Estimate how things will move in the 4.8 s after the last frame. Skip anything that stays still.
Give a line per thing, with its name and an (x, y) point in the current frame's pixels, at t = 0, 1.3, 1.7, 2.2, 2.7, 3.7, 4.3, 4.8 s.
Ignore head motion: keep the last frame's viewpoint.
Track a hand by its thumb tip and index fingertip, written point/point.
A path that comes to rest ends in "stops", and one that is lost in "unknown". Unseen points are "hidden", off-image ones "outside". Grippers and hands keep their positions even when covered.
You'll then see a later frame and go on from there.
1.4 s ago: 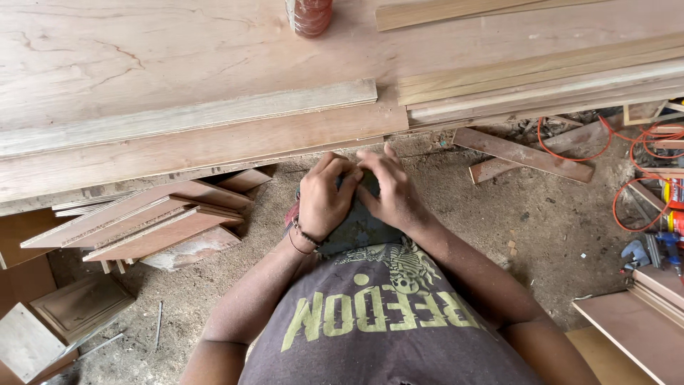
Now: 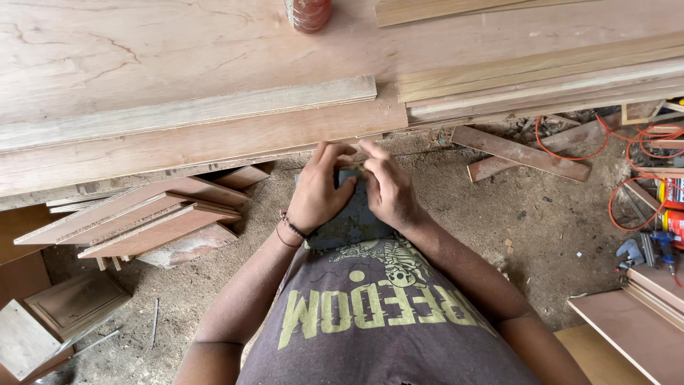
blue-gray glue spreader: (348, 210) (348, 211) (351, 213) (350, 210) (351, 209) (352, 203) (380, 186) (383, 188)
left hand: (354, 181)/(353, 152) (362, 173)/(362, 169) (361, 175)/(361, 170) (361, 174)/(366, 167) (363, 170)/(362, 169) (354, 176)/(355, 155) (370, 155)/(369, 159) (370, 148)/(365, 167)
right hand: (361, 169)/(362, 172) (374, 170)/(376, 174) (362, 172)/(362, 171) (364, 172)/(365, 174) (365, 167)/(367, 167) (369, 185)/(369, 159) (379, 153)/(382, 133) (385, 156)/(384, 137)

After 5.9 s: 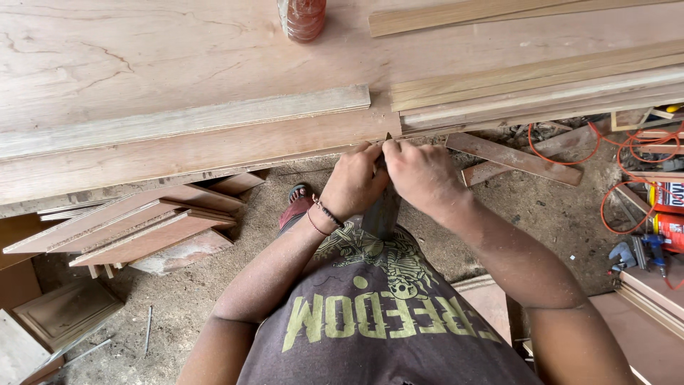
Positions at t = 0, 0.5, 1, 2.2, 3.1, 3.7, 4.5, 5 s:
blue-gray glue spreader: (383, 197) (380, 177) (336, 193) (292, 125) (289, 123) (293, 120) (286, 125) (311, 139)
small yellow lump of dried glue: hidden hidden hidden hidden hidden (287, 65) (262, 69) (246, 71)
left hand: (381, 172)/(386, 152) (372, 155)/(385, 124) (336, 148)/(340, 143) (288, 89)/(286, 63) (276, 66)/(279, 65) (283, 74)/(281, 77) (262, 86)/(269, 74) (286, 114)/(288, 112)
right hand: (390, 155)/(390, 152) (400, 138)/(400, 141) (344, 143)/(342, 146) (294, 72)/(292, 74) (288, 67)/(285, 65) (292, 63)/(290, 64) (281, 76)/(275, 60) (286, 102)/(280, 88)

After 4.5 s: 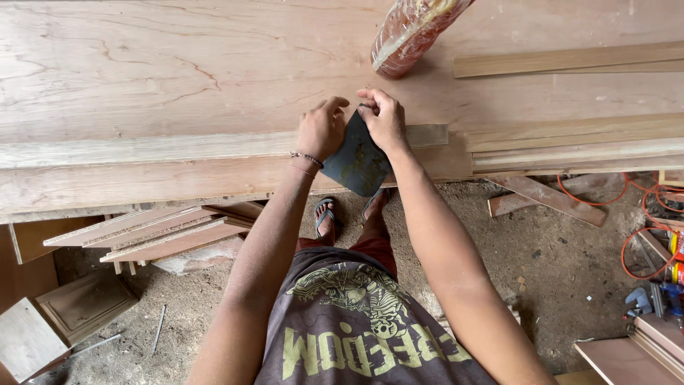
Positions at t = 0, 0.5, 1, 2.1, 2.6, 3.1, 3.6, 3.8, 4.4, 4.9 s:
blue-gray glue spreader: (357, 156) (387, 176) (367, 200) (377, 257) (380, 262) stops
small yellow lump of dried glue: (347, 103) (330, 105) stops
left hand: (340, 116)/(348, 105) (362, 147)/(364, 146) (364, 171)/(362, 164) (324, 221)/(328, 219) (350, 262)/(346, 270) (358, 259)/(354, 261) (351, 258)/(347, 261) (351, 273)/(348, 271) (354, 279)/(347, 276) (338, 257)/(335, 261)
right hand: (359, 108)/(356, 92) (370, 138)/(367, 125) (374, 154)/(370, 147) (366, 211)/(367, 202) (379, 212)/(377, 205) (375, 219)/(372, 214) (374, 215)/(372, 209) (375, 216)/(373, 211) (371, 219)/(370, 214) (375, 221)/(376, 216)

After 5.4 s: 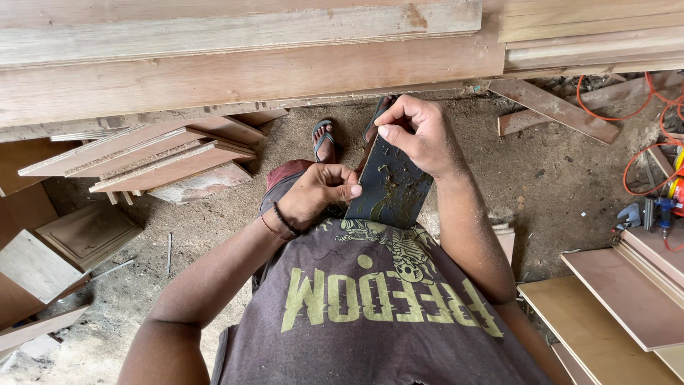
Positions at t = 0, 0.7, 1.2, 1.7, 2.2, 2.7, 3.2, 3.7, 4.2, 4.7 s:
blue-gray glue spreader: (391, 180) (422, 168) (337, 78) (352, 91) (345, 79) (349, 80) (349, 86) (348, 63) (354, 73) (362, 69)
left hand: (361, 192)/(357, 189) (377, 194)/(371, 135) (310, 89)/(301, 79) (345, 108)/(340, 100) (333, 85)/(326, 84) (338, 80)/(330, 82) (343, 84)/(339, 78) (337, 59)/(332, 56) (348, 68)/(343, 64) (354, 67)/(351, 68)
right hand: (380, 130)/(378, 124) (480, 104)/(473, 99) (407, 115)/(397, 96) (425, 78)/(415, 105) (409, 102)/(402, 120) (438, 79)/(414, 102) (403, 92)/(402, 116) (405, 77)/(400, 75) (414, 61)/(405, 88) (418, 70)/(412, 83)

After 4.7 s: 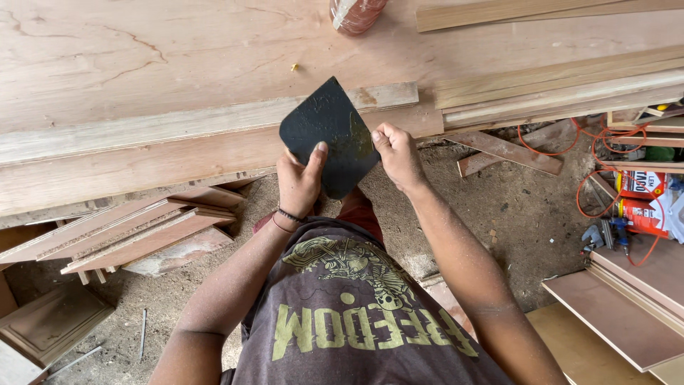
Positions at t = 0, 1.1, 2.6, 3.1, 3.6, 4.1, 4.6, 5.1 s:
blue-gray glue spreader: (329, 137) (405, 109) (370, 108) (377, 123) stops
left hand: (321, 138)/(319, 139) (410, 115)/(401, 111) (392, 134)/(378, 164) (389, 91)/(387, 89) (378, 79)/(377, 83) (376, 93)/(382, 65) (377, 86)/(375, 88) (380, 87)/(381, 84)
right hand: (376, 133)/(372, 144) (446, 105)/(449, 106) (388, 68)/(382, 74) (404, 63)/(403, 68) (382, 95)/(384, 83) (388, 82)/(389, 85) (390, 90)/(387, 85) (381, 91)/(384, 89)

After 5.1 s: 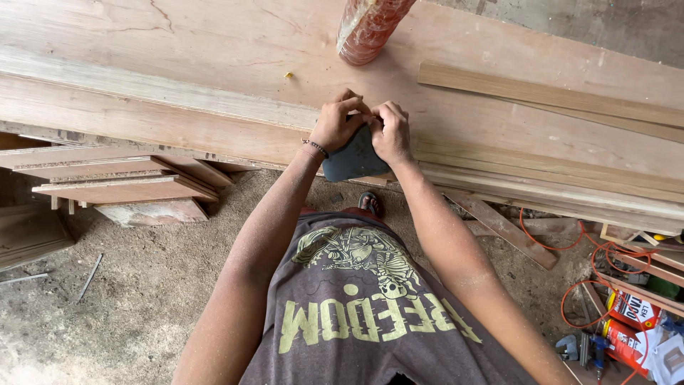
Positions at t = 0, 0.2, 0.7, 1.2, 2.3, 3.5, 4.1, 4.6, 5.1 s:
blue-gray glue spreader: (354, 150) (355, 149) (355, 147) (356, 146) (370, 204) (374, 200) (382, 199) (393, 214) (437, 209)
left hand: (367, 114)/(369, 112) (361, 119)/(370, 109) (365, 113)/(362, 115) (356, 122)/(357, 116) (352, 158)/(349, 177) (344, 198)/(338, 213) (358, 176)/(357, 184) (385, 170)/(368, 189) (424, 154)/(422, 154)
right hand: (369, 118)/(371, 117) (369, 113)/(371, 114) (361, 117)/(364, 116) (381, 98)/(387, 112) (364, 161)/(371, 171) (364, 155)/(369, 162) (378, 158)/(386, 162) (399, 169)/(397, 170) (432, 162)/(432, 160)

